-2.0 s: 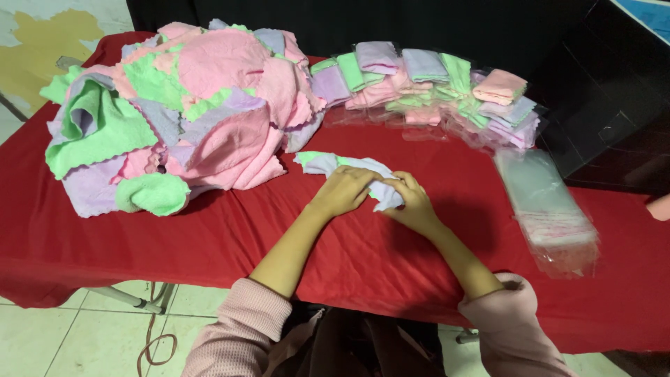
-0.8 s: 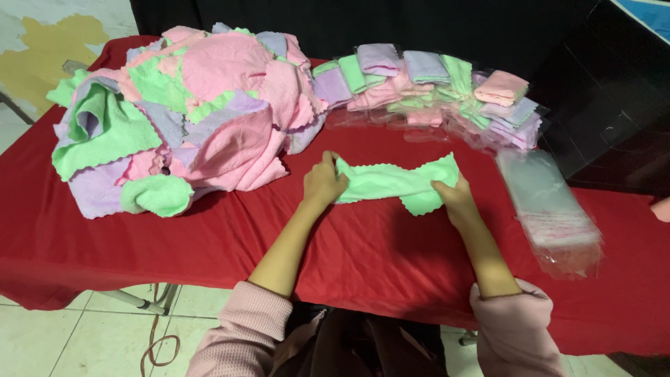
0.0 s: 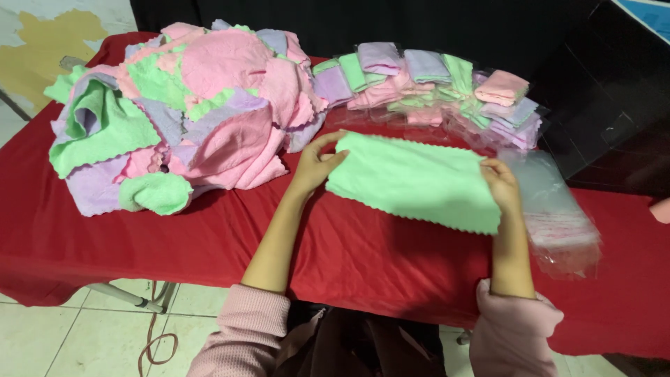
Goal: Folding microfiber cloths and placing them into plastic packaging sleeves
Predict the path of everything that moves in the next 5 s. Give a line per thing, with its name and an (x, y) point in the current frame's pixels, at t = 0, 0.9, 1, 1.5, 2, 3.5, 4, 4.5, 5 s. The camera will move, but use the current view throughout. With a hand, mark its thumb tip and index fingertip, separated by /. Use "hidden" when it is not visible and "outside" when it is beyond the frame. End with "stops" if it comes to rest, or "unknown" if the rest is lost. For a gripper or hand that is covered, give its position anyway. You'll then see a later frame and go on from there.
green and lavender microfiber cloth: (415, 180) (402, 188) (402, 184) (386, 192) (389, 192) (404, 193) (408, 194) stops
left hand: (348, 152)/(344, 132) (355, 196)/(357, 156) (351, 199)/(350, 153) (340, 222)/(335, 163) (342, 222)/(332, 163) (380, 185)/(379, 152) (377, 209)/(378, 179) (376, 222)/(379, 186) (377, 222)/(379, 185)
right hand: (481, 167)/(486, 160) (457, 177)/(460, 160) (461, 177)/(464, 160) (391, 177)/(392, 162) (394, 186)/(404, 167) (404, 168)/(405, 156) (390, 195)/(393, 177) (387, 202)/(394, 181) (393, 186)/(396, 174)

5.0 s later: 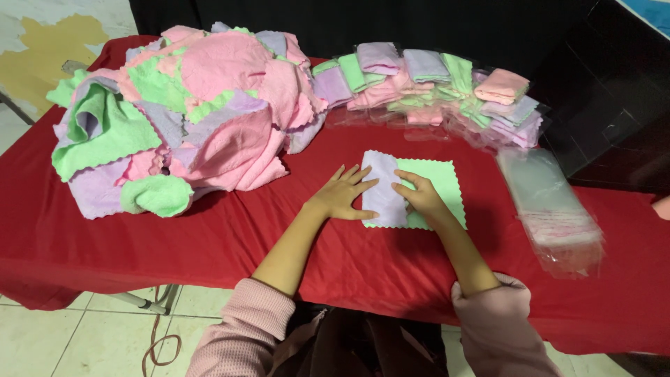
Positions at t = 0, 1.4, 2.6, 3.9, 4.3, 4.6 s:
green and lavender microfiber cloth: (408, 192) (412, 192) (385, 188) stops
left hand: (376, 219)/(378, 182) (378, 226)/(379, 181) (371, 197)/(362, 197) unknown
right hand: (392, 183)/(396, 171) (440, 176)/(450, 159) (386, 183)/(385, 165) (391, 194)/(399, 164) (403, 228)/(405, 167) (408, 202)/(412, 162)

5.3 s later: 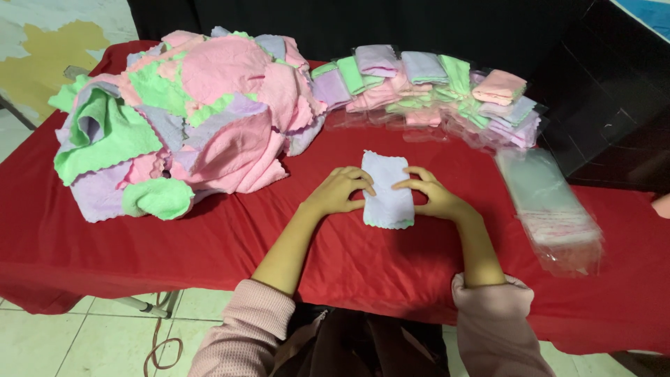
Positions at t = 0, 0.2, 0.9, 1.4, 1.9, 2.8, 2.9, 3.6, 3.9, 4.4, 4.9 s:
green and lavender microfiber cloth: (387, 190) (385, 182) (382, 176) (384, 176) (378, 179) (374, 185) (376, 188) stops
clear plastic sleeve: hidden hidden hidden hidden hidden hidden hidden (545, 204) (546, 205) (545, 203) (406, 170)
left hand: (368, 206)/(372, 196) (367, 197)/(364, 195) (363, 178)/(356, 168) (376, 191)/(384, 179) (374, 198)/(378, 176) (361, 176)/(349, 169) (362, 170)/(350, 160) (376, 199)/(382, 182) (377, 198)/(383, 180) (377, 198)/(383, 179) (380, 181)/(382, 167)
right hand: (405, 211)/(393, 187) (406, 201)/(397, 197) (400, 178)/(408, 188) (400, 178)/(408, 187) (376, 203)/(378, 168) (392, 178)/(395, 172) (393, 181)/(397, 174) (507, 192)/(513, 187) (525, 197)/(523, 190) (522, 186)/(522, 187) (392, 173)/(393, 171)

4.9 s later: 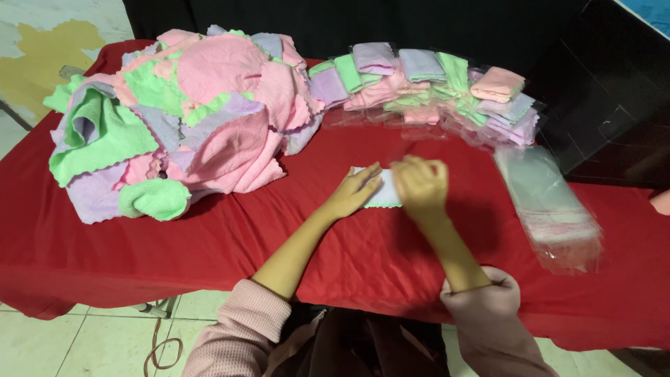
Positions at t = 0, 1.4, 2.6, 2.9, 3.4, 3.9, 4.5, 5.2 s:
green and lavender microfiber cloth: (379, 187) (375, 187) (375, 187) (375, 187) (373, 181) (415, 175) (395, 181) (389, 189)
clear plastic sleeve: (406, 168) (363, 151) (379, 170) (377, 168) (367, 163) (363, 156) (365, 156) (364, 148)
left hand: (380, 179)/(382, 165) (350, 154)/(340, 135) (371, 175)/(369, 169) (359, 163)/(358, 161) (351, 156)/(350, 153) (347, 152)/(344, 150) (357, 158)/(353, 154) (357, 162)/(358, 157)
right hand: (392, 170)/(393, 169) (389, 187)/(399, 153) (378, 182)/(382, 170) (400, 166)/(393, 163) (381, 189)/(396, 169) (427, 161)/(427, 147) (407, 167)/(417, 155) (398, 172)/(406, 161)

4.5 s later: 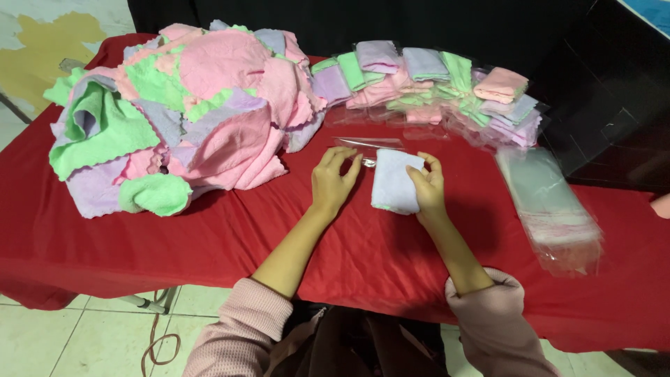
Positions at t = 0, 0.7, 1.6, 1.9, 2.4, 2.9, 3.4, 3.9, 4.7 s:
green and lavender microfiber cloth: (397, 181) (391, 189) (390, 183) (388, 185) (388, 188) (386, 179) (387, 164) (378, 151) (357, 141)
clear plastic sleeve: (367, 155) (367, 147) (380, 158) (373, 160) (380, 164) (378, 161) (374, 153) (362, 142) (365, 149)
left hand: (360, 157)/(356, 153) (360, 161)/(360, 156) (373, 167)/(361, 153) (374, 169)/(323, 150) (382, 177)/(378, 149) (376, 169)/(370, 150) (384, 176)/(382, 163) (380, 170)/(376, 158) (376, 169)/(377, 165)
right hand: (409, 167)/(419, 155) (400, 171)/(409, 161) (409, 165)/(413, 160) (403, 165)/(410, 159) (398, 168)/(404, 165) (408, 161)/(420, 163) (399, 165)/(410, 158) (394, 172)/(398, 168) (425, 157)/(427, 155)

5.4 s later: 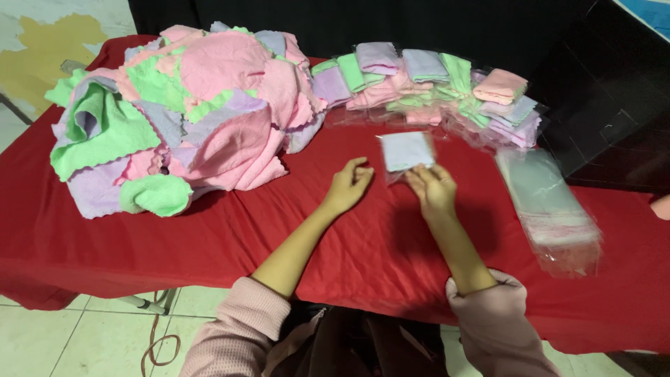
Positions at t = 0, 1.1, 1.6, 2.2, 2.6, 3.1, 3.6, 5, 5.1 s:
green and lavender microfiber cloth: (406, 151) (475, 75) stops
clear plastic sleeve: (406, 157) (473, 82) stops
pink and lavender microfiber cloth: (239, 151) (239, 151) (239, 151) (229, 148) (315, 144) (359, 164) (384, 173) (382, 189) (388, 188)
left hand: (372, 172)/(367, 159) (380, 205)/(378, 182) (367, 184)/(367, 175) (272, 143)/(272, 142) (348, 163)/(367, 149) (372, 190)/(373, 171) (351, 159)/(358, 150) (373, 209)/(373, 187) (371, 225)/(374, 186)
right hand: (419, 163)/(424, 161) (486, 105)/(484, 106) (438, 162)/(434, 156) (407, 178)/(405, 166) (393, 177)/(392, 160) (390, 181)/(395, 178) (415, 175)/(428, 152) (419, 180)/(413, 173) (436, 167)/(430, 156)

